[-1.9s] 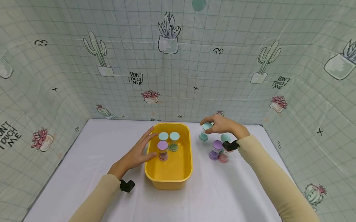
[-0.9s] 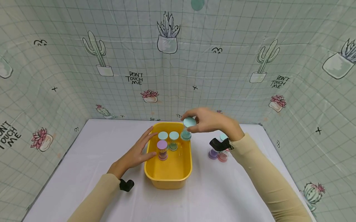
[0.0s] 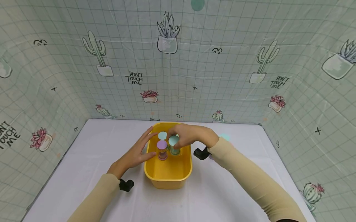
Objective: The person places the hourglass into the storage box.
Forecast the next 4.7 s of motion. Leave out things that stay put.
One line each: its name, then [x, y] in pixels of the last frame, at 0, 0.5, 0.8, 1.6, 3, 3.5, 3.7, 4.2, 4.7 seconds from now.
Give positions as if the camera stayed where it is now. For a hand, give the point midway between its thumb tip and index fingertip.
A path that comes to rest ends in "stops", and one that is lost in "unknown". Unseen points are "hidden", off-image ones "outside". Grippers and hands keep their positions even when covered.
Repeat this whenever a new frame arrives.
right hand: [173, 144] [172, 147] [172, 149] [173, 147] [217, 126] [221, 134] [221, 136] stops

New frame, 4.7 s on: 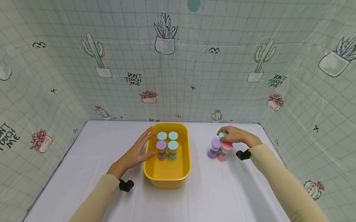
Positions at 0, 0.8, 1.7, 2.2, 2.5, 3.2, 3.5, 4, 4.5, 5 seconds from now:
teal hourglass: [222, 138] [223, 132] [203, 124] [183, 133] [176, 138] [166, 155] [165, 158] [162, 160] stops
right hand: [219, 137] [220, 129] [200, 122] [180, 131] [175, 137] [164, 154] [163, 158] [161, 160] stops

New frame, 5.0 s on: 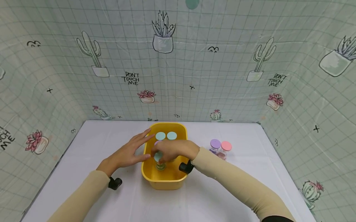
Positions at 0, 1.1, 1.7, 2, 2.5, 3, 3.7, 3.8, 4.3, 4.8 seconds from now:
purple hourglass: [214, 148] [214, 148] [214, 148] [214, 148] [214, 149] [212, 148] [210, 148] [209, 147] [208, 143] [204, 137]
right hand: [158, 159] [199, 132] [211, 140] [213, 144] [213, 147] [211, 147] [209, 146] [208, 146] [207, 142] [203, 134]

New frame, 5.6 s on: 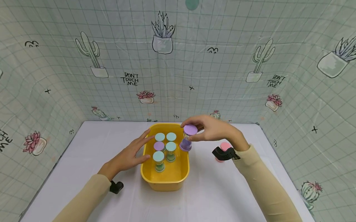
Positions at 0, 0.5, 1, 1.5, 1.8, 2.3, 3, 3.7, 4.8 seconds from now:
purple hourglass: [188, 138] [177, 147] [173, 152] [172, 157] [171, 160] stops
right hand: [186, 134] [175, 145] [172, 153] [172, 157] [171, 159] [171, 162] [170, 159] [177, 144] [218, 139]

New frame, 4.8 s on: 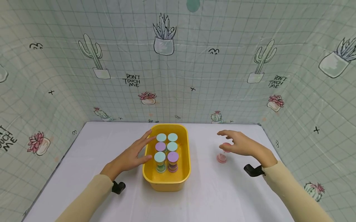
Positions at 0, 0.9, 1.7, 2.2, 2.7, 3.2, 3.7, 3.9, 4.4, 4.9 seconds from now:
pink hourglass: [224, 154] [224, 154] [224, 154] [225, 152] [225, 153] [222, 154] [211, 143] [205, 138] [182, 146] [171, 158]
right hand: [219, 140] [223, 147] [223, 147] [222, 148] [221, 148] [218, 149] [208, 138] [203, 134] [180, 144] [169, 158]

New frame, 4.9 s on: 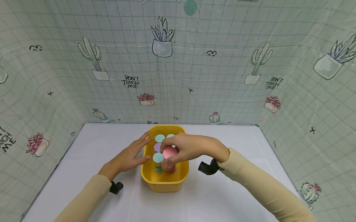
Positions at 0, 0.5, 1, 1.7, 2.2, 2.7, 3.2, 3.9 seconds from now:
pink hourglass: [169, 158] [168, 165] [166, 171] stops
right hand: [167, 158] [166, 167] [165, 173] [164, 174] [164, 174] [164, 174] [164, 171] unknown

